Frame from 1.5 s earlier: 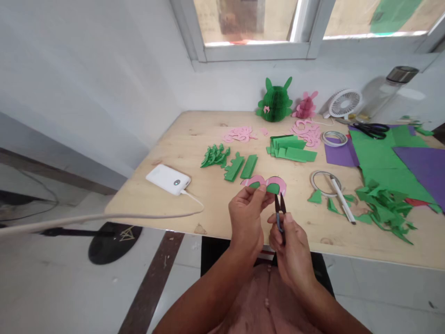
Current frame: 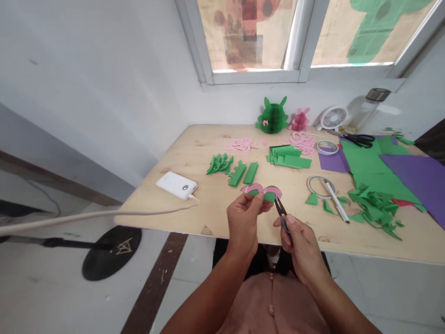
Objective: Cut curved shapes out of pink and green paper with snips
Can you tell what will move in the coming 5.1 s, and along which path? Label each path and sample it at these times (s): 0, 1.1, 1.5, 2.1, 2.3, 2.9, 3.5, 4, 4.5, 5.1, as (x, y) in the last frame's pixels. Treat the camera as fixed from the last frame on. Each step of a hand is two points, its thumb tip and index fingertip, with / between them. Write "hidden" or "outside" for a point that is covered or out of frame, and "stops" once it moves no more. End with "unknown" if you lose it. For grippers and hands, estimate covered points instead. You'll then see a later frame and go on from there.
curved pink and green paper piece: (263, 192) (273, 191) stops
left hand: (264, 193)/(264, 195) (275, 192)/(273, 196) (277, 192)/(274, 197) (278, 192)/(275, 197) (278, 192)/(275, 197) (278, 193)/(275, 198) (277, 192)/(273, 200) (275, 191)/(273, 197) (277, 191)/(275, 196) (277, 191)/(268, 199)
right hand: (287, 215)/(275, 226) (294, 210)/(282, 224) (295, 210)/(283, 223) (295, 210)/(284, 224) (294, 210)/(283, 224) (295, 212)/(284, 226) (294, 213)/(283, 227) (291, 214)/(282, 227) stops

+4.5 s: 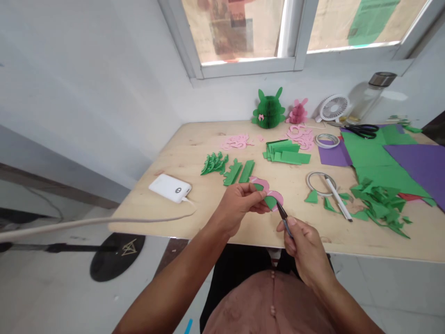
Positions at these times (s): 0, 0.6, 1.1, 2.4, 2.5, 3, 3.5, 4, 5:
left hand: (271, 193)/(269, 199) (271, 194)/(262, 203) (272, 197)/(267, 203) (268, 197)/(264, 203) (268, 197)/(263, 203) (267, 198)/(261, 203) stops

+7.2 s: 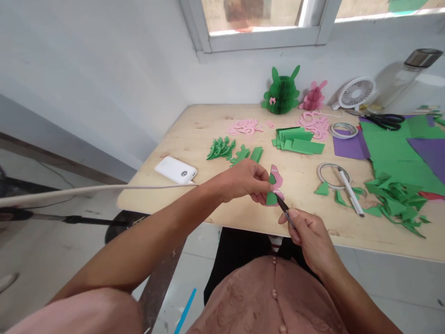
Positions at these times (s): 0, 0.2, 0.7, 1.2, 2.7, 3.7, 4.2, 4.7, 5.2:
blue-handled thread snips: (284, 208) (284, 207) (285, 207) (284, 207) (282, 207) (299, 205) (296, 191) (300, 189) (302, 187)
curved pink and green paper piece: (275, 186) (274, 186) (274, 186) (273, 186) (272, 187) (270, 191) (277, 201) (280, 198) (279, 195)
left hand: (275, 192)/(269, 194) (276, 192)/(269, 195) (277, 192)/(269, 195) (276, 192)/(267, 195) (273, 194)/(266, 196) (271, 195)/(263, 198) (280, 205)/(272, 207) (278, 211)/(275, 209) (287, 209)/(284, 207)
right hand: (288, 210)/(279, 223) (288, 209)/(279, 223) (289, 210)/(281, 224) (288, 210)/(280, 225) (286, 210)/(279, 224) (303, 210)/(289, 216) (280, 197)/(284, 203) (283, 195)/(288, 201) (285, 191)/(289, 198)

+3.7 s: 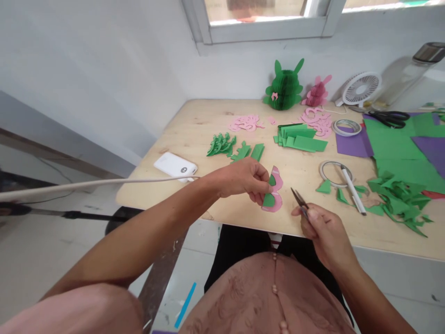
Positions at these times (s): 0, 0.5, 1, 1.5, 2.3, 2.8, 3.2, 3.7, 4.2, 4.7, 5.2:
blue-handled thread snips: (302, 203) (300, 189) (303, 188) (305, 185) (306, 187) (320, 187) (303, 200) (309, 186) (310, 185) (303, 183) (302, 199)
curved pink and green paper piece: (273, 189) (279, 199) (283, 197) (282, 193) (284, 189) (290, 210) (293, 214) (295, 196) (289, 192) (283, 189) (283, 189)
left hand: (274, 194)/(266, 196) (283, 204)/(274, 206) (280, 209)/(278, 207) (290, 208)/(287, 206) (288, 195)/(284, 200) (295, 216)/(287, 216) (290, 220)/(288, 220) (288, 202)/(281, 183) (294, 194)/(292, 197) (288, 190)/(284, 197) (291, 191)/(283, 196)
right hand: (306, 209)/(292, 215) (283, 195)/(287, 202) (286, 194)/(291, 199) (287, 189)/(292, 196) (287, 190)/(292, 198) (307, 197)/(305, 198) (293, 212)/(295, 215) (298, 194)/(303, 202) (292, 191)/(297, 198) (290, 189)/(291, 192) (308, 200)/(302, 216)

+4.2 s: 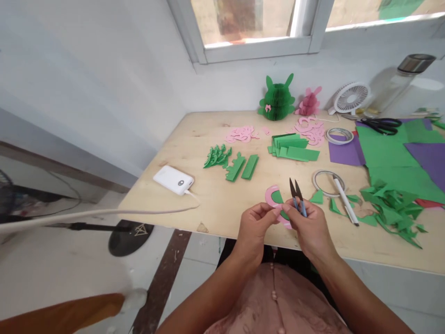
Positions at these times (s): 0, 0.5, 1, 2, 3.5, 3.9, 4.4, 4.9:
blue-handled thread snips: (298, 198) (291, 196) (291, 212) stops
left hand: (281, 208)/(281, 211) (275, 204)/(272, 211) stops
right hand: (281, 205)/(286, 211) (277, 203)/(280, 205) (295, 214)/(292, 229) (294, 212)/(293, 227) (294, 212)/(294, 230) stops

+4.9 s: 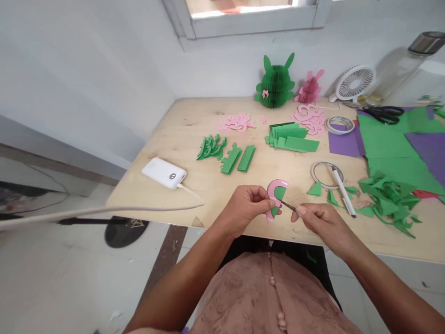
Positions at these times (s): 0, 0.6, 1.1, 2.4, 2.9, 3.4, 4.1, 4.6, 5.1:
blue-handled thread snips: (291, 208) (291, 207) (290, 206) (288, 207) (288, 208) (297, 201) (295, 191) (305, 188) (297, 201)
small green paper offcut: hidden hidden hidden hidden hidden (275, 194) (280, 198) (288, 194) (301, 198)
right hand: (295, 208)/(293, 225) (295, 209)/(293, 226) (293, 210)/(293, 226) (293, 210)/(290, 225) (292, 211)/(292, 226) (302, 202)/(292, 214) (282, 201)/(294, 209) (287, 195)/(294, 200) (301, 200)/(289, 212)

